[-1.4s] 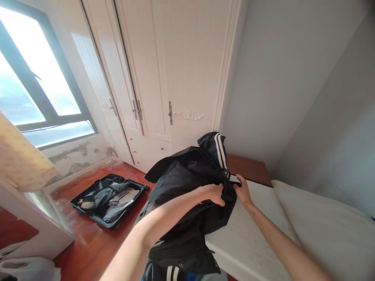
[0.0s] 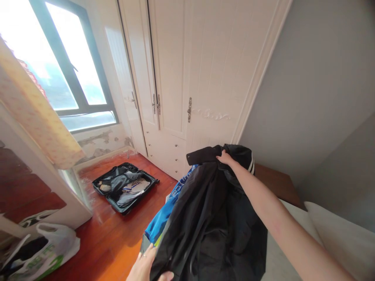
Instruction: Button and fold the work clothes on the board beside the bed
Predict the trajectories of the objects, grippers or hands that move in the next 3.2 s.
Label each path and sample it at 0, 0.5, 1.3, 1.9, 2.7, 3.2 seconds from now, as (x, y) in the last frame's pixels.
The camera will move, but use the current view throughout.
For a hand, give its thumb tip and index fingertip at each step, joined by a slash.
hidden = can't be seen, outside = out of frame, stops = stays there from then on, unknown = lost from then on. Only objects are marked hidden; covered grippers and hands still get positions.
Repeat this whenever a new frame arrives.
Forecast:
black jacket with white-striped trim: (214, 222) (211, 221) (214, 215) (216, 205) (215, 199) (217, 206)
right hand: (217, 156)/(224, 149) (200, 160)/(201, 156) (241, 158)/(247, 156) (203, 157)/(203, 155) (215, 154)/(216, 157) (209, 165)/(206, 165)

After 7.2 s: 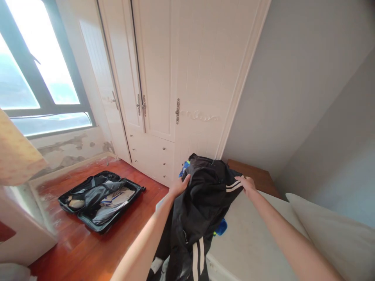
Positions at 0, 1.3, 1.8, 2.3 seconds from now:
black jacket with white-striped trim: (200, 209) (198, 212) (195, 213) (191, 228)
left hand: (188, 174)/(185, 178) (191, 181)/(187, 181) (190, 181)/(186, 182) (184, 181)/(177, 189)

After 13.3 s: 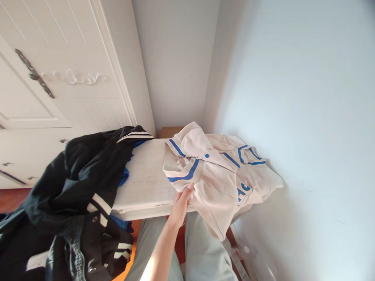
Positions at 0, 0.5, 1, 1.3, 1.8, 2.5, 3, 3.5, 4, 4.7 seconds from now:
cream jacket with blue stripes: (218, 173) (208, 176) (211, 170) (213, 168) (208, 167) (213, 170) (210, 173) (208, 168) stops
left hand: (191, 183)/(195, 179) (180, 216)/(183, 242) (196, 166)/(191, 161) (185, 161)/(184, 168) (168, 178)/(170, 185) (184, 159)/(180, 159) (183, 137)/(181, 144) (178, 153)/(181, 153) (179, 159)/(183, 163) (180, 166)/(187, 167)

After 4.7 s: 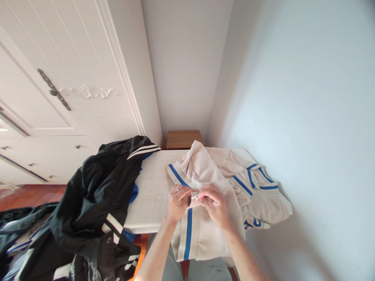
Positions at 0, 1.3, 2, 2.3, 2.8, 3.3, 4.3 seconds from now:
left hand: (188, 191)/(195, 192) (184, 195)/(190, 192) (174, 190)/(175, 182) (179, 199)/(187, 191) (195, 193)/(202, 193) (182, 180)/(185, 179) (200, 182)/(209, 180)
right hand: (198, 196)/(199, 201) (199, 206)/(197, 209) (217, 228)/(213, 223) (209, 209)/(210, 196) (203, 195)/(204, 204) (219, 214)/(231, 226) (219, 192)/(225, 201)

